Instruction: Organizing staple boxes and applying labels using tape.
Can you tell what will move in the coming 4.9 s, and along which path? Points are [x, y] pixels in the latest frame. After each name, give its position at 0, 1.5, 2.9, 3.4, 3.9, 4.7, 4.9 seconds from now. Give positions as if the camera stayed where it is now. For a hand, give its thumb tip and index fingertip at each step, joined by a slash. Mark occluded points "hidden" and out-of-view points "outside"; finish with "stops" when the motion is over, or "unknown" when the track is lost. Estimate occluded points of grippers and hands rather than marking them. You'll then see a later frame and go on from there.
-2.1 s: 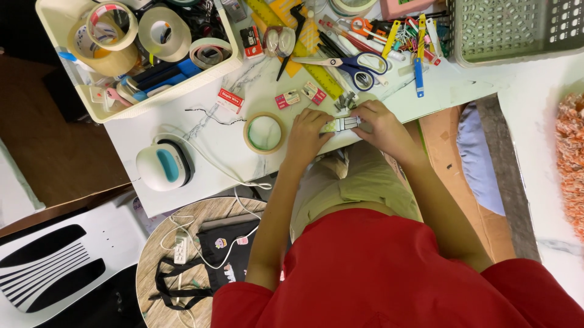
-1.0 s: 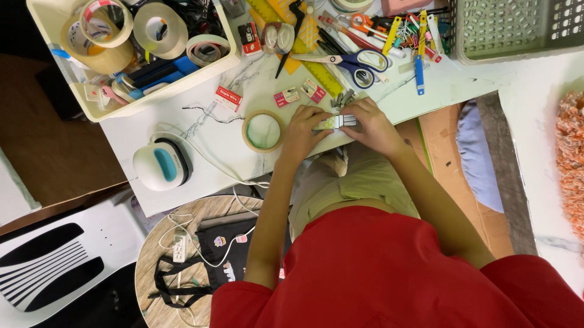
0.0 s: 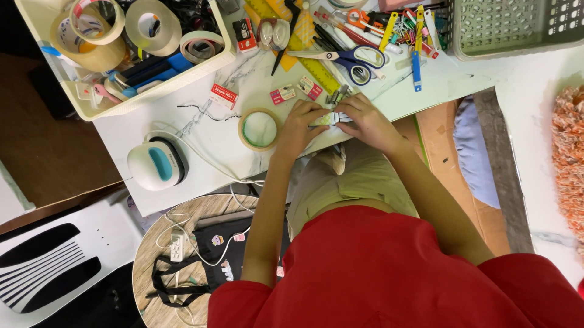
right hand: [338, 126]/[337, 112] [346, 126]/[343, 112] [346, 121]/[347, 106] [340, 122]/[344, 98] [336, 123]/[339, 99] [340, 127]/[344, 98] [339, 124]/[339, 102]

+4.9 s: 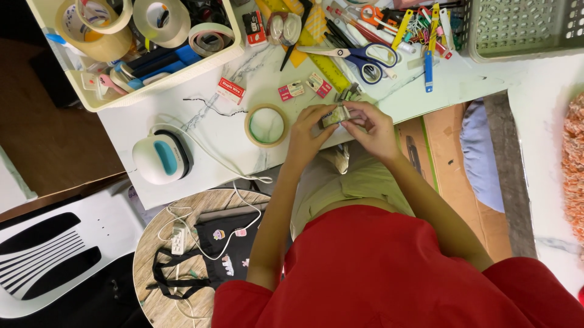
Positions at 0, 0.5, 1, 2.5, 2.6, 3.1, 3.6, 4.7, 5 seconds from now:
right hand: [345, 125]/[345, 104] [346, 119]/[342, 104] [343, 117]/[340, 106] [337, 119]/[337, 112] [338, 117]/[337, 110] [342, 114]/[342, 108] [348, 118]/[347, 113] [339, 133]/[336, 121] [340, 131]/[337, 123]

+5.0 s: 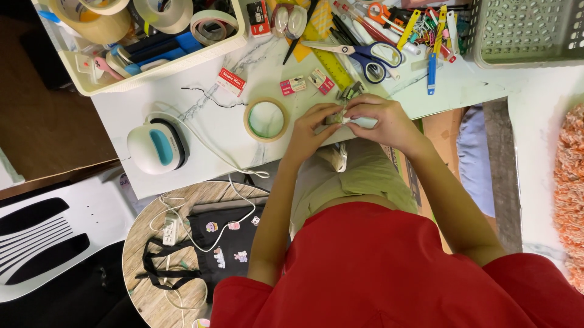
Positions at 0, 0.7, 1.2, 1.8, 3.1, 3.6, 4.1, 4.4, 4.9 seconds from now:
small green and white staple box: [336, 118] [338, 118] [340, 117] [342, 120] [343, 120] [345, 120] stops
right hand: [350, 126]/[347, 118] [354, 127]/[352, 120] [352, 118]/[349, 105] [352, 117]/[355, 111] [353, 120]/[352, 113] [354, 115]/[355, 109] [353, 115]/[354, 110] [355, 114]/[357, 108] [358, 118]/[357, 113]

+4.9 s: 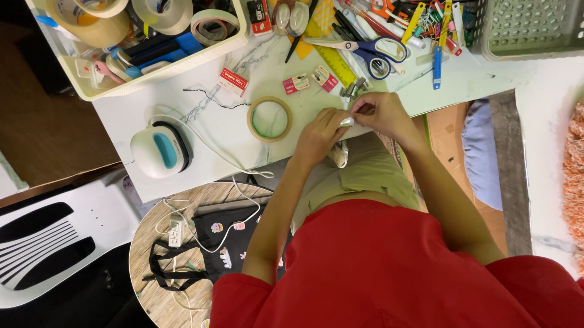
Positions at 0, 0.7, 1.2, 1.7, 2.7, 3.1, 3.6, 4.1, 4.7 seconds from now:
small green and white staple box: [346, 121] [347, 120] [345, 120] [340, 119] [341, 120] [338, 117] [336, 119] [334, 116] [330, 109]
left hand: [346, 129]/[347, 115] [346, 128]/[336, 127] [345, 129]/[334, 127] [341, 129]/[331, 115] [344, 128]/[330, 121] [344, 127]/[338, 104] [343, 130]/[342, 108] [343, 126]/[337, 105] [337, 112]/[328, 100]
right hand: [357, 117]/[355, 113] [357, 118]/[355, 115] [354, 119]/[354, 116] [353, 115]/[351, 112] [353, 118]/[353, 107] [350, 113]/[351, 106] [351, 113]/[349, 109] [343, 115]/[346, 108] [333, 132]/[335, 102]

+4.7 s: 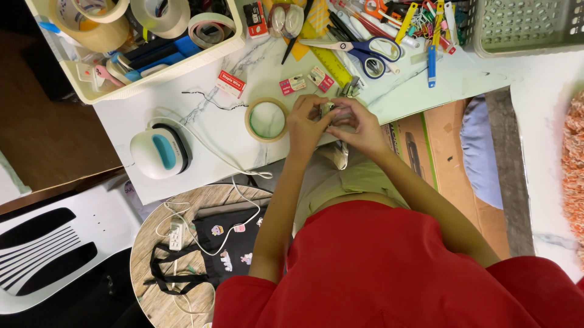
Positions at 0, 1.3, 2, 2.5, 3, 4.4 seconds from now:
small green and white staple box: [328, 109] [326, 118] [324, 115] [325, 111] [342, 105] [352, 108]
left hand: [335, 112]/[325, 101] [316, 122]/[329, 104] [332, 124]/[328, 107] [332, 115]/[331, 107] [347, 114]/[342, 95] [360, 115]/[354, 97]
right hand: [331, 132]/[333, 102] [338, 130]/[344, 113] [343, 114]/[343, 104] [338, 111]/[336, 102] [348, 102]/[349, 94] [361, 105]/[363, 100]

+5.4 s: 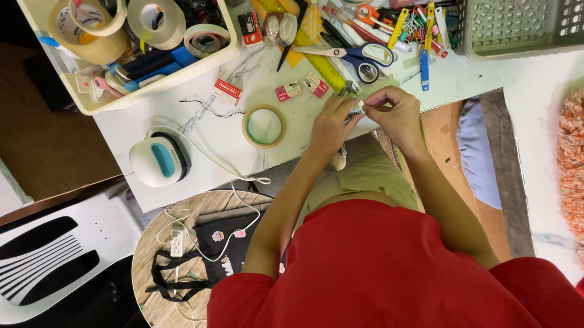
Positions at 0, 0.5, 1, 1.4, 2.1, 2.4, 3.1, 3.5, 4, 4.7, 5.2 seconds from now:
small green and white staple box: [356, 110] [357, 110] [357, 112] [355, 115] [352, 116] [351, 116] [350, 115] [349, 115] [344, 114] stops
left hand: [361, 116]/[355, 100] [362, 116]/[357, 98] [360, 121]/[360, 105] [359, 124]/[356, 106] [357, 122]/[354, 105] [355, 123]/[353, 105] [353, 122]/[353, 103] [353, 125]/[353, 106] [351, 122]/[347, 104] [339, 116]/[341, 106] [337, 116]/[336, 111]
right hand: [366, 108]/[368, 103] [368, 110]/[372, 104] [366, 117]/[371, 108] [363, 117]/[366, 111] [367, 121]/[364, 112] [365, 121]/[364, 113] [362, 122]/[360, 116] [360, 122]/[362, 116] [354, 114]/[357, 111] [353, 106]/[351, 101] [350, 112]/[350, 107]

